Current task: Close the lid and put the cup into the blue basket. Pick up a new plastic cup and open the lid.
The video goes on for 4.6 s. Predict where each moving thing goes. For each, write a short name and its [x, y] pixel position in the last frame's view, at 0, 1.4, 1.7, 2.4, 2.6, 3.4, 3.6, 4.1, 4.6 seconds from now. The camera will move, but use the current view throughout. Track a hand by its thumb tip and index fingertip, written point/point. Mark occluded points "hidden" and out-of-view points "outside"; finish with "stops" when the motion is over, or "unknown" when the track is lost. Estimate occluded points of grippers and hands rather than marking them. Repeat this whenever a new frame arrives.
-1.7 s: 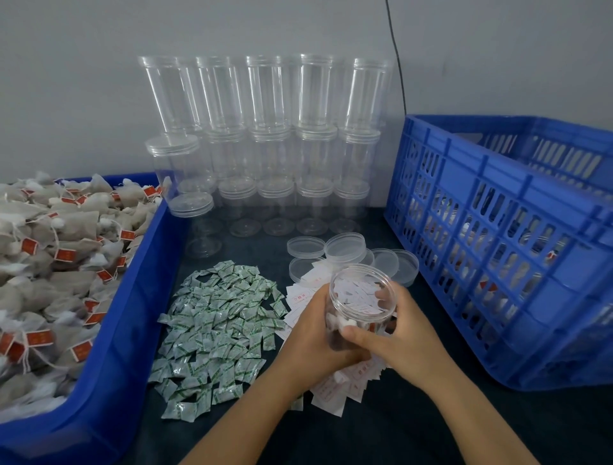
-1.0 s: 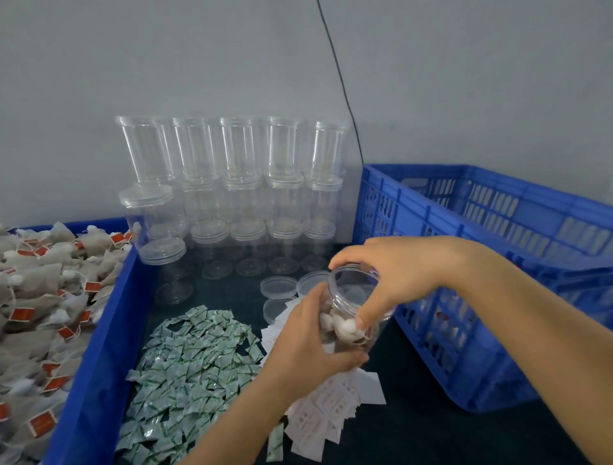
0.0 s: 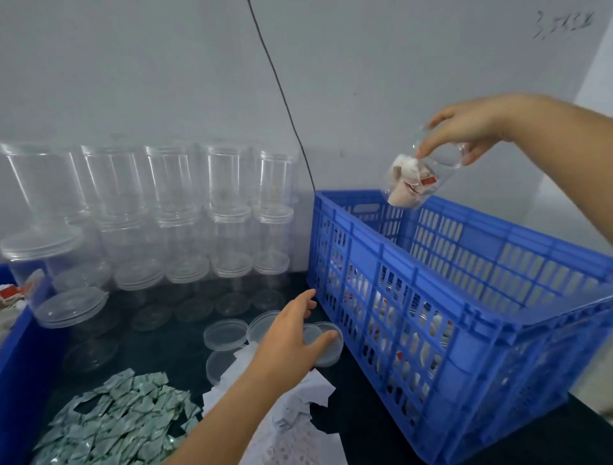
left hand: [336, 327]/[315, 282] [311, 322]/[306, 293] [310, 327]/[307, 300] [300, 334]/[297, 304] [301, 335]/[299, 305] [267, 380]/[267, 338] [257, 396]/[253, 350] [165, 438]/[163, 383] outside
right hand: [415, 156]/[424, 138] [400, 270]/[408, 271] [403, 273]/[413, 271] [386, 261]/[382, 249] [393, 256]/[385, 243] [326, 273]/[310, 254] [282, 341]/[268, 318] [196, 423]/[189, 389] [90, 455]/[94, 413]

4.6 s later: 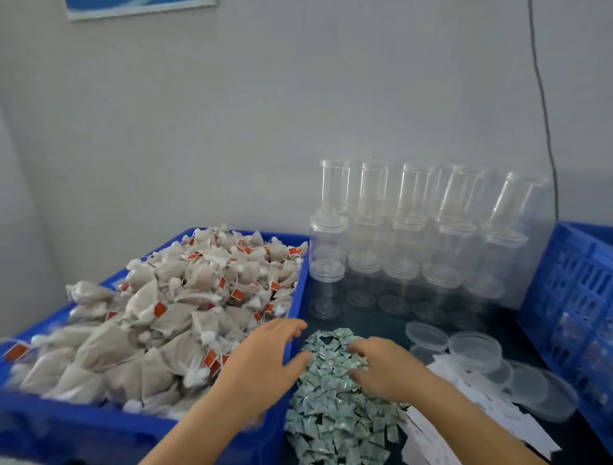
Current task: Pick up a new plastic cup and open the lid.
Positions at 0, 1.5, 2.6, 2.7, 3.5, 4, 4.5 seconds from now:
clear plastic cup: [328, 247] [330, 243] [350, 352] [352, 352] [363, 367] [368, 385] [369, 355]
clear plastic screw lid: [329, 222] [331, 213] [399, 359] [400, 359] [402, 359] [407, 382] [410, 365]
left hand: [312, 346]/[310, 314] [294, 332]/[295, 306] [359, 348]/[370, 324] [362, 341]/[372, 323] [368, 387]/[367, 320] [375, 419]/[385, 337] [360, 382]/[389, 331]
right hand: [346, 368]/[344, 344] [321, 223]/[353, 203] [386, 317]/[361, 374] [389, 317]/[354, 369] [388, 332]/[369, 344] [412, 419]/[381, 346] [416, 321]/[378, 396]

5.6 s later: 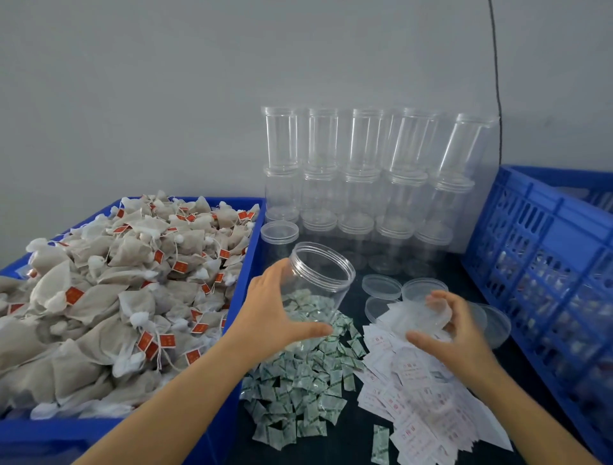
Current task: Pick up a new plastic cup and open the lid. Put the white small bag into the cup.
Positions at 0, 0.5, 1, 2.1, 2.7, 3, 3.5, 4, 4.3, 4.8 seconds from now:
clear plastic cup: [314, 290] [311, 294] [319, 287] [271, 354] [270, 355] [268, 350] [281, 349] [283, 348] [280, 351] [275, 350]
clear plastic screw lid: [422, 318] [414, 362] stops
small white tea bag: hidden hidden hidden hidden hidden [231, 279] [283, 323] [285, 348] [284, 366] [285, 376]
left hand: [338, 334]/[301, 255] [333, 330]/[298, 268] [336, 330]/[309, 261] [158, 327]/[165, 317] [176, 290]/[187, 279] [230, 265]/[238, 259] [285, 308]/[292, 300] [291, 318]/[303, 324] [290, 311]/[295, 316] [212, 295]/[213, 262]
right hand: [402, 338]/[425, 296] [398, 381]/[425, 325] [297, 325]/[334, 256] [242, 398]/[277, 306] [243, 402]/[277, 306] [243, 394]/[282, 303] [243, 381]/[273, 299] [246, 388]/[278, 294] [246, 381]/[276, 297] [250, 404]/[287, 297]

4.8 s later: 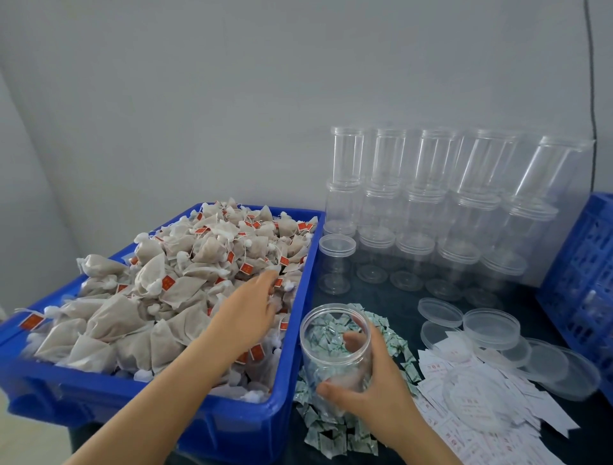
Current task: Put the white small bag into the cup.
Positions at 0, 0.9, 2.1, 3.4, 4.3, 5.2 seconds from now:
clear plastic cup: [336, 358] [337, 361] [339, 364] stops
small white tea bag: hidden hidden [353, 307] [340, 392] stops
left hand: [277, 298]/[280, 267] [262, 351]/[268, 334] [352, 292]/[333, 288] [353, 370]/[331, 382] [309, 281]/[316, 276] [249, 323]/[249, 315]
right hand: [313, 405]/[348, 309] [315, 407]/[347, 314] [313, 401]/[344, 324] [309, 413]/[338, 324] [316, 410]/[347, 322] [319, 413]/[351, 323]

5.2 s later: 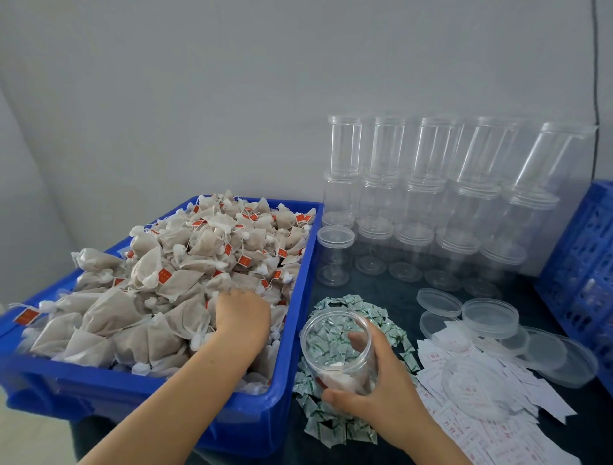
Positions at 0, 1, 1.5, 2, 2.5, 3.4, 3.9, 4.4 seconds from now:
clear plastic cup: [339, 358] [344, 360] [346, 359] [354, 360] [353, 363] [348, 357] stops
small white tea bag: hidden hidden [337, 303] [358, 346] [356, 365] [351, 363] stops
left hand: [248, 315]/[248, 308] [246, 267]/[250, 269] [343, 296]/[327, 301] [356, 331]/[346, 341] [364, 335]/[361, 341] [319, 262]/[334, 267] [268, 314]/[267, 298] [244, 315]/[249, 300]

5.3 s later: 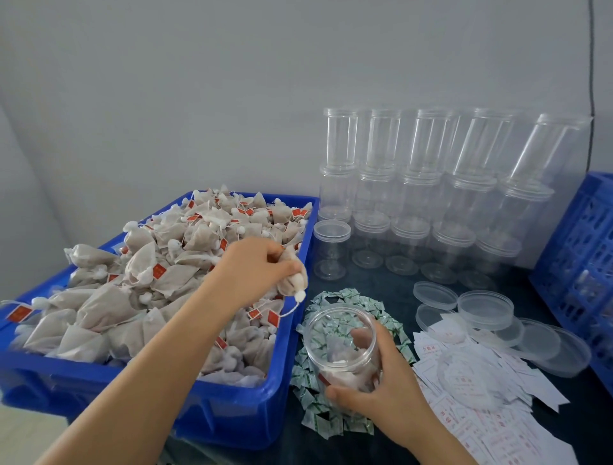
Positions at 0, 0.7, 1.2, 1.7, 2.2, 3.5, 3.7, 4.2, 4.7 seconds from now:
clear plastic cup: [343, 355] [352, 352] [358, 351] [355, 355] [351, 360] [338, 356] [339, 356] [344, 358] [344, 354]
small white tea bag: [292, 275] [356, 300] [363, 326] [363, 348] [354, 368] [342, 362] [344, 363] [348, 364] [347, 359]
small white tea bag: hidden hidden hidden hidden hidden hidden hidden [276, 287] [319, 267]
left hand: [299, 260]/[277, 275] [368, 285]/[349, 299] [375, 316]/[348, 320] [357, 333]/[348, 346] [357, 339]/[356, 354] [283, 309]/[286, 300] [276, 307]/[278, 310] [277, 292]/[277, 292] [325, 261]/[325, 262]
right hand: [322, 399]/[353, 307] [323, 390]/[353, 312] [327, 383]/[354, 305] [321, 392]/[351, 309] [321, 401]/[346, 315] [315, 406]/[347, 319] [318, 407]/[350, 317] [324, 409]/[356, 316] [323, 399]/[356, 308]

